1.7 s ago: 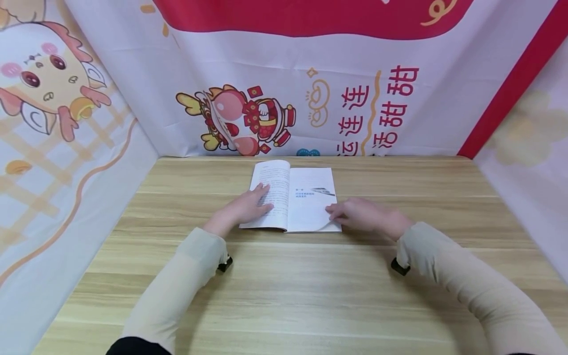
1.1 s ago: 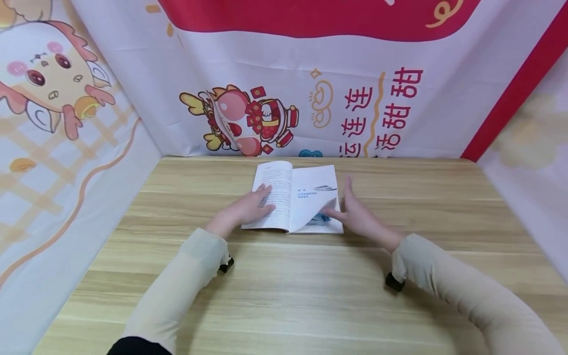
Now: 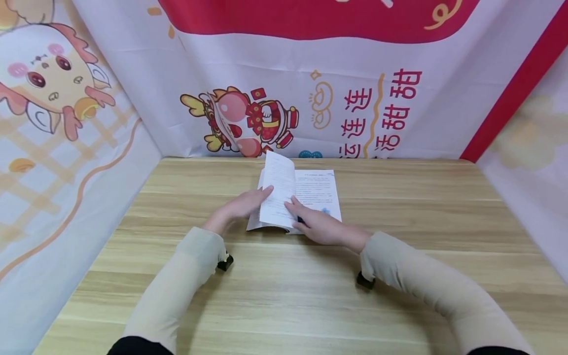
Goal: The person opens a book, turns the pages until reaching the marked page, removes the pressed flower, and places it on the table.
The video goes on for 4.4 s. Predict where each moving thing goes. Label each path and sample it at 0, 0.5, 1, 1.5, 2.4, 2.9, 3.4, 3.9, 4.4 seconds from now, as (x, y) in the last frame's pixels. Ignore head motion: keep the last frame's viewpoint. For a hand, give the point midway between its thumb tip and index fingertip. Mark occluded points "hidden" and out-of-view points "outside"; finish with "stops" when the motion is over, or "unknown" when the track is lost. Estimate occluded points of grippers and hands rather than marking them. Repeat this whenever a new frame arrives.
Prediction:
right hand: (283, 212) (289, 215) (315, 223) (318, 222) (325, 215) (321, 200) (308, 194) (279, 210) (282, 215)

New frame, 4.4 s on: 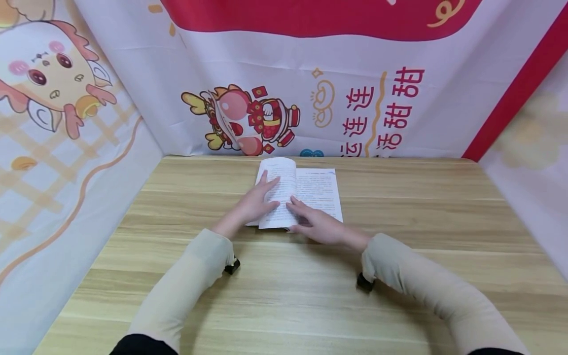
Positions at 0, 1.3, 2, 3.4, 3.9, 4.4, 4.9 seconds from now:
right hand: (283, 214) (322, 222) (321, 186) (305, 221) (318, 223) (325, 221) (327, 186)

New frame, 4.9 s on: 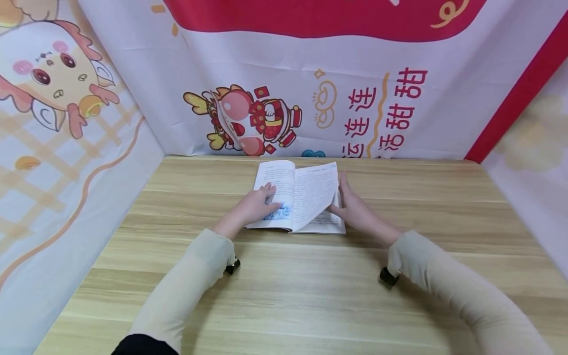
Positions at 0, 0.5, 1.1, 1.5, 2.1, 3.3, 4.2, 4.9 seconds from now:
left hand: (275, 194) (274, 187) (267, 178) (277, 187) (281, 194) (277, 196) (277, 196) unknown
right hand: (329, 186) (299, 200) (283, 210) (283, 213) (294, 198) (324, 185) stops

